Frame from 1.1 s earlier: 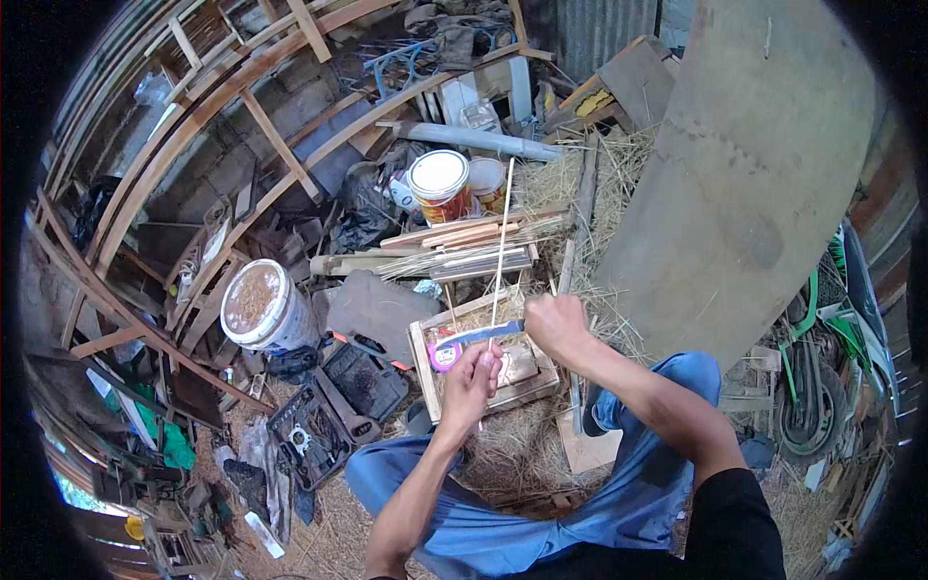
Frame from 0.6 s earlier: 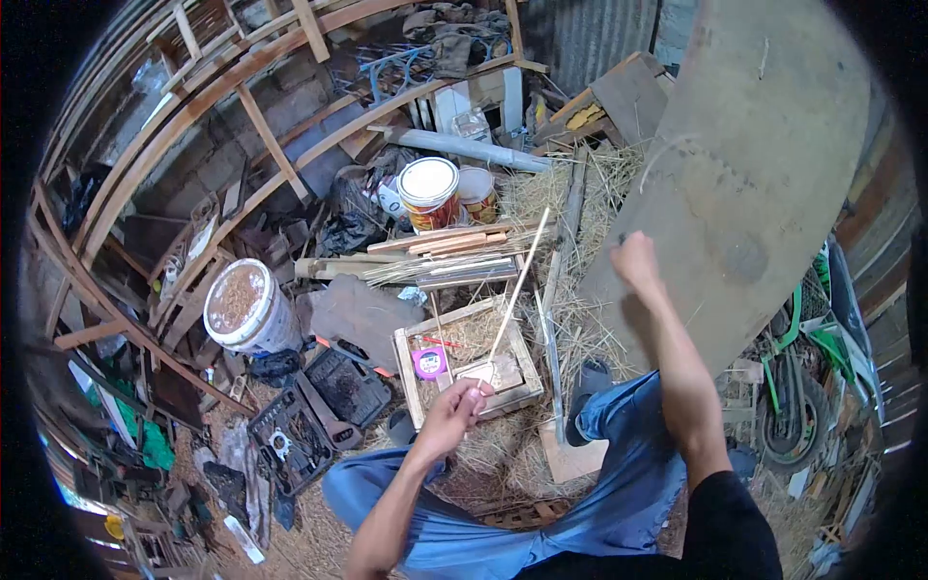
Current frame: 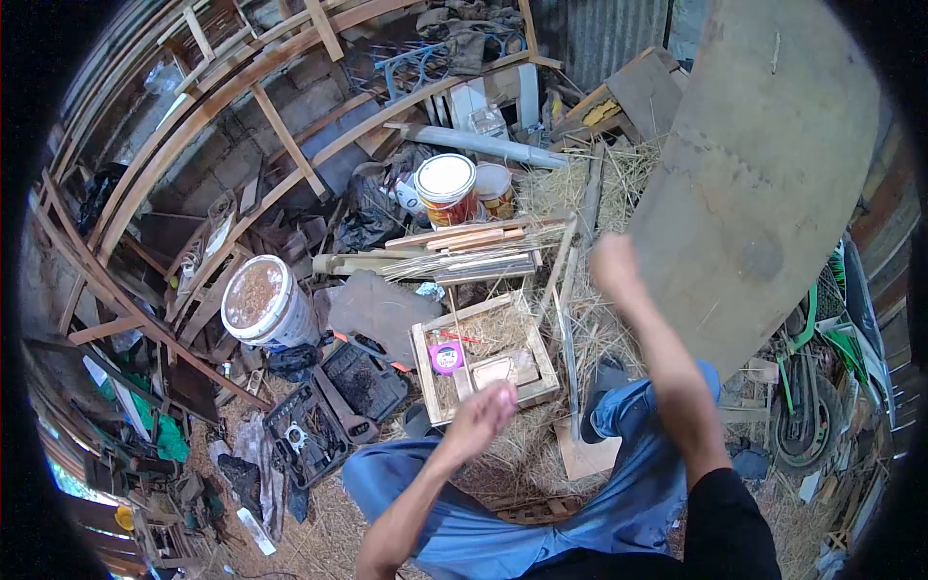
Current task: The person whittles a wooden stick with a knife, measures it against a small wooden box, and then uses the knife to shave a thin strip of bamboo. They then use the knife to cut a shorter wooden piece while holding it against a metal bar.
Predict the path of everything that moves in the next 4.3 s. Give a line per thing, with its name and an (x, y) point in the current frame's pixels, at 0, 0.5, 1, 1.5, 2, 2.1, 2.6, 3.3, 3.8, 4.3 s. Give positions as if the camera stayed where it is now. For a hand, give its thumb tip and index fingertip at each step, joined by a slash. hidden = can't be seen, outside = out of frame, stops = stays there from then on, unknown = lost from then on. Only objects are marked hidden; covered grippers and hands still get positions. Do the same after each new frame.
thin bamboo stick: (542, 307) (508, 298) (504, 291) (508, 288) (518, 300) (524, 303) (510, 301) (487, 291) (521, 306) (503, 318)
knife with steel blade: (563, 276) (497, 310) (499, 330) (488, 350) (538, 268) (566, 236) (487, 364) (596, 233) (513, 287) (503, 316)
left hand: (506, 383)/(514, 394) (492, 367)/(501, 369) (491, 369)/(503, 373) (492, 368)/(501, 373) (491, 378)/(498, 382) (491, 380)/(498, 382) (485, 371)/(496, 376) (477, 372)/(490, 377) (499, 380)/(509, 388) (490, 369)/(498, 384)
right hand: (600, 255)/(601, 256) (547, 309)/(549, 309) (542, 321)/(544, 322) (536, 327)/(537, 330) (583, 264)/(583, 268) (602, 247)/(601, 251) (530, 337)/(533, 338) (597, 245)/(603, 249) (554, 292)/(554, 292) (550, 285)/(553, 289)

